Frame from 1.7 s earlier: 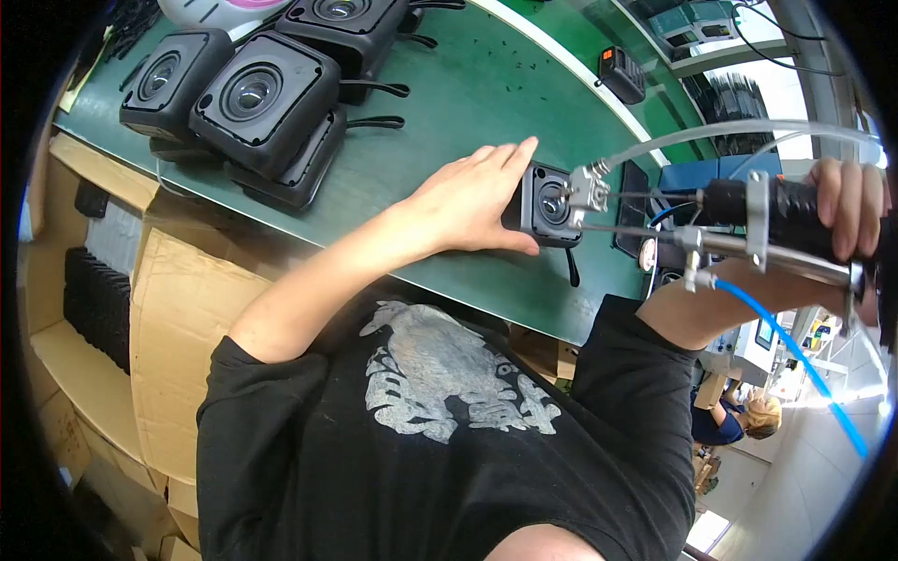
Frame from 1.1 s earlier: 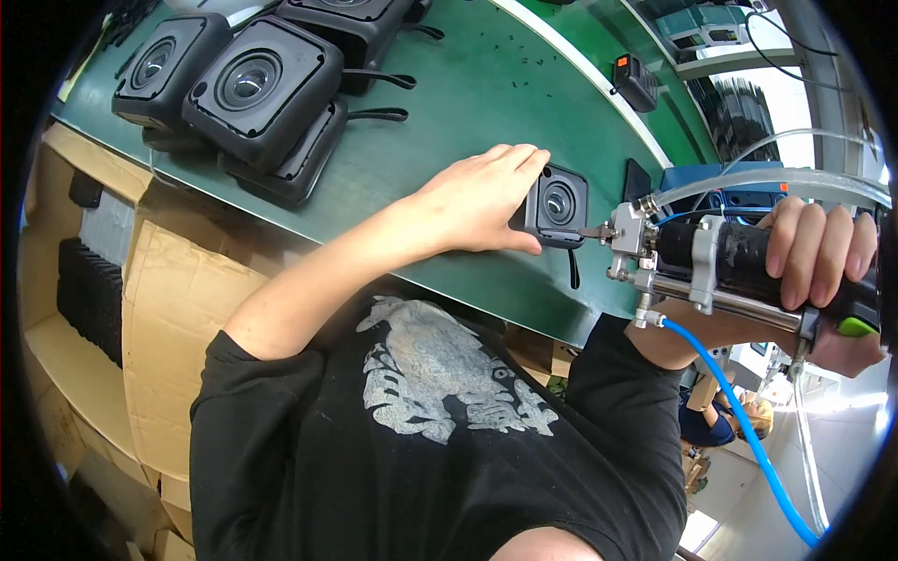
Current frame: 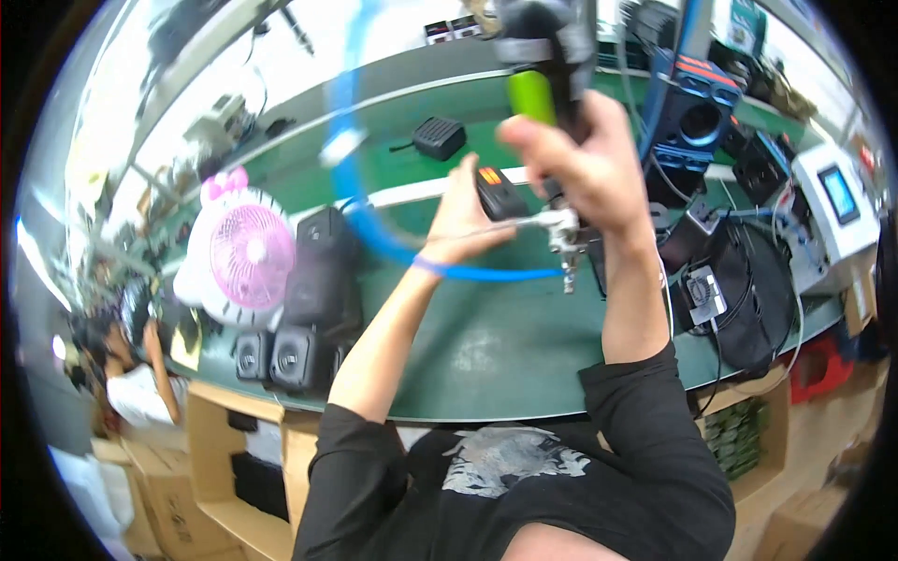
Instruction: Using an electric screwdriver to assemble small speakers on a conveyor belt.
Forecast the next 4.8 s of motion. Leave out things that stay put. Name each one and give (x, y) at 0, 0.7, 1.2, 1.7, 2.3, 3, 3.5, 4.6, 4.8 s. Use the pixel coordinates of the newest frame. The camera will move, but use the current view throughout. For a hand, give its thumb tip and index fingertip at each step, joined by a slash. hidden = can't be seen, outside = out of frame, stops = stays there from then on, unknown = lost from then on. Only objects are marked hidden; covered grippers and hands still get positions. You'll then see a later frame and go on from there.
electric screwdriver: (550, 119) (407, 162) (410, 143) (519, 123) (480, 191) (450, 244) (541, 232) (553, 231) (492, 221)
small black speaker with strap: (498, 194) (542, 137) stops
small black speaker with strap: (439, 137) (445, 140) (447, 136) (451, 243) (452, 344) (475, 336) stops
left hand: (513, 223)/(487, 161) (459, 155)/(452, 103) (447, 145)/(464, 131) (458, 278)/(421, 216) (477, 377)/(430, 308) (503, 362)/(470, 303) (502, 355)/(469, 307) (524, 359)/(475, 281) (497, 367)/(464, 298)
right hand: (496, 131)/(503, 119) (417, 214)/(453, 171) (415, 223)/(432, 177) (477, 146)/(491, 101) (566, 60)/(449, 72) (463, 138)/(410, 178) unknown

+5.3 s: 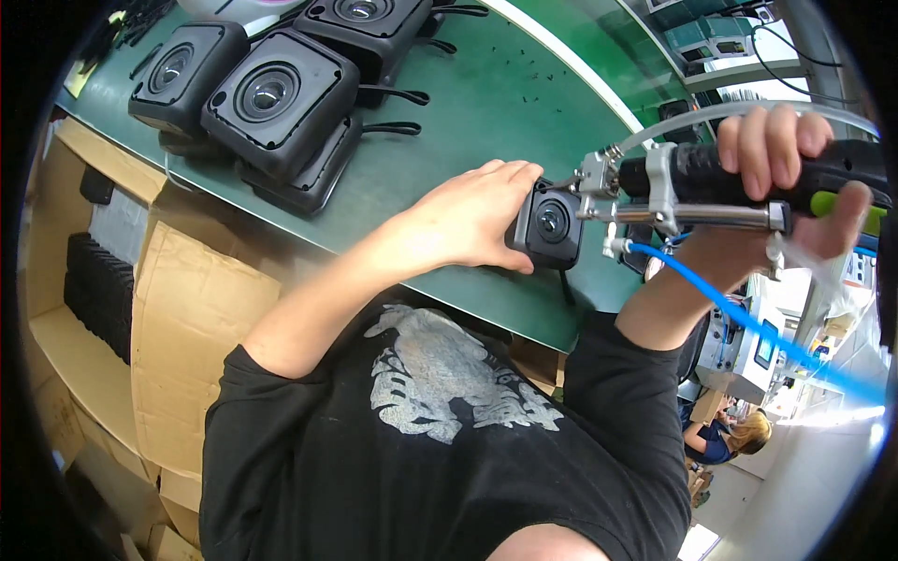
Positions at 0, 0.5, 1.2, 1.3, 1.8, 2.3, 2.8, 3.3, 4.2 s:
electric screwdriver: (716, 175) (725, 209) (734, 262) (736, 266) (832, 262) (796, 183) (805, 227) (787, 214) (788, 223)
small black speaker with strap: (547, 224) (556, 219) (557, 219) (557, 220) (552, 226) (620, 138) (665, 75) (688, 110) (688, 110)
small black speaker with strap: (185, 76) (185, 76) (185, 76) (185, 76) (185, 76) (185, 76) (185, 76) (185, 76) (163, 63)
left hand: (523, 263)/(537, 173) (529, 259)/(536, 167) (534, 257)/(537, 174) (535, 258)/(537, 175) (518, 260)/(573, 185) (650, 80)/(645, 24) (628, 87)/(632, 3) unknown

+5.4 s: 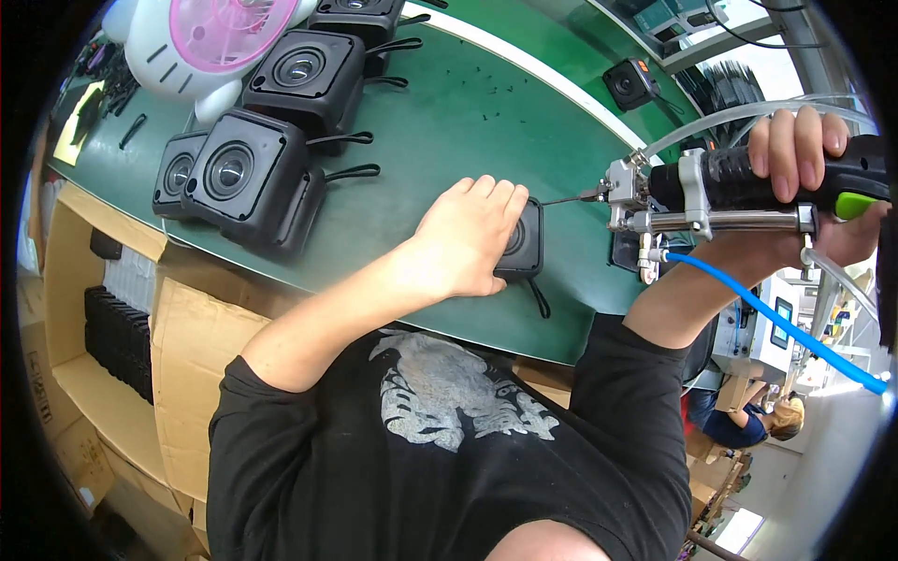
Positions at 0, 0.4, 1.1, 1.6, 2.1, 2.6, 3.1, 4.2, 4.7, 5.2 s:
electric screwdriver: (744, 180) (734, 174) (718, 169) (761, 177) (697, 168) (717, 166) (762, 259) (777, 233) (767, 170) (724, 157)
small black speaker with strap: (516, 238) (518, 242) (517, 236) (498, 233) (516, 238) (521, 235) (520, 231) (536, 237) stops
left hand: (499, 274)/(517, 190) (494, 277)/(514, 195) (502, 276)/(519, 183) (512, 173)/(511, 163) (503, 280)/(505, 197) (498, 270)/(508, 189) (509, 270)/(520, 177) (536, 276)/(542, 173) (522, 280)/(510, 172) (524, 279)/(511, 184)
right hand: (881, 265)/(841, 156) (880, 238)/(826, 139) (858, 202)/(799, 135) unknown

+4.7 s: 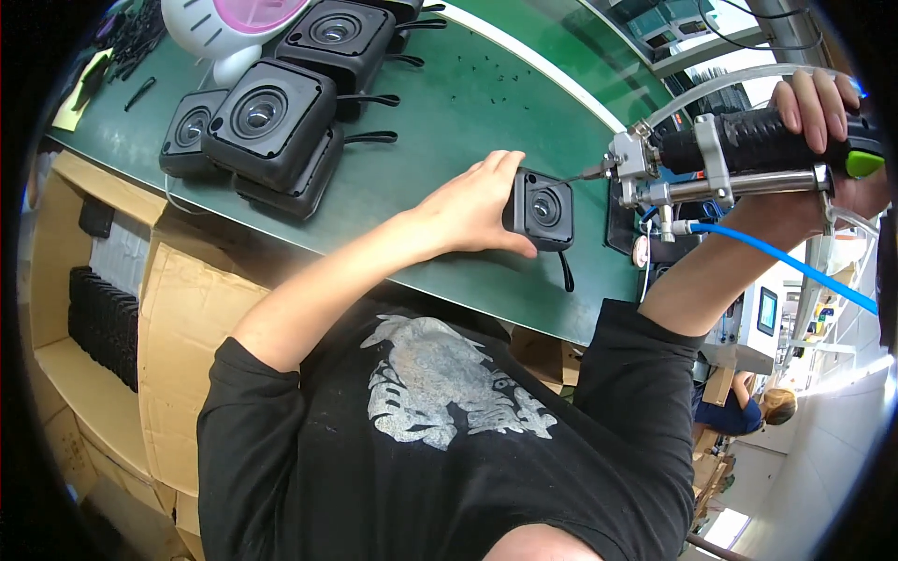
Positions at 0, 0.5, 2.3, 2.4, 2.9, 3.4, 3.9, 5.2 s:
electric screwdriver: (751, 143) (714, 130) (752, 161) (753, 161) (708, 132) (679, 133) (753, 213) (761, 135)
small black speaker with strap: (540, 209) (540, 211) (542, 214) (542, 214) (540, 211) (539, 210) (537, 206) (514, 205)
left hand: (526, 254)/(516, 153) (527, 253)/(516, 165) (542, 208)/(543, 179) (546, 209)/(547, 169) (528, 253)/(519, 163) (526, 251)/(519, 164) (524, 250)/(520, 161) (498, 240)/(547, 162)

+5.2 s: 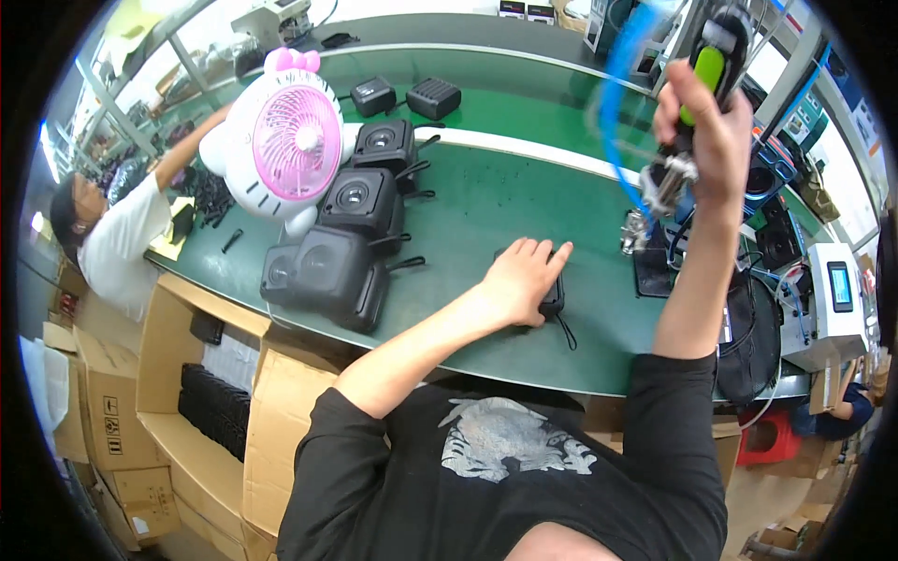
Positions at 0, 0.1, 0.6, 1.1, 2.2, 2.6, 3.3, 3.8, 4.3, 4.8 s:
electric screwdriver: (690, 119) (700, 124) (680, 107) (670, 96) (696, 159) (672, 144) (627, 172) (702, 229) (646, 246) (686, 182)
small black speaker with strap: (542, 286) (556, 272) (587, 196) (610, 131) stops
small black speaker with strap: (434, 98) (434, 98) (434, 98) hidden (535, 292) (549, 287) stops
left hand: (538, 319)/(561, 240) (553, 291)/(562, 210) (538, 207)/(523, 134) (529, 126)/(535, 60) (527, 326)/(510, 248) (546, 332)/(540, 241) (538, 323)/(542, 254) (539, 323)/(540, 257) (544, 324)/(541, 259) (557, 324)/(542, 245)
right hand: (679, 69)/(671, 77) (674, 89)/(668, 94) (649, 124)/(658, 91) (659, 114)/(655, 101) (765, 100)/(711, 92) (794, 85)/(710, 55) (718, 94)/(659, 91) unknown

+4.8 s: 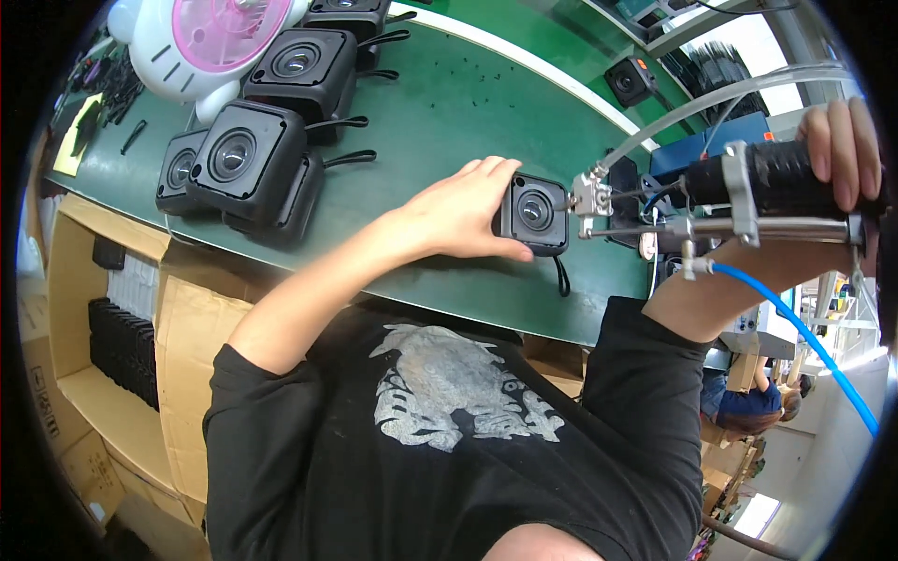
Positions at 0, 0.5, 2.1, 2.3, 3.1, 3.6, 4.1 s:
electric screwdriver: (765, 175) (703, 130) (694, 212) (728, 206) (753, 93) (742, 79) (755, 70)
small black speaker with strap: (532, 215) (533, 218) (541, 214) (536, 217) (596, 107) (617, 64) (617, 64)
left hand: (523, 259)/(516, 163) (519, 262)/(515, 171) (522, 258)/(519, 174) (519, 261)/(520, 171) (592, 81)/(596, 24) (499, 53)/(526, 29) (468, 19)/(493, 11)

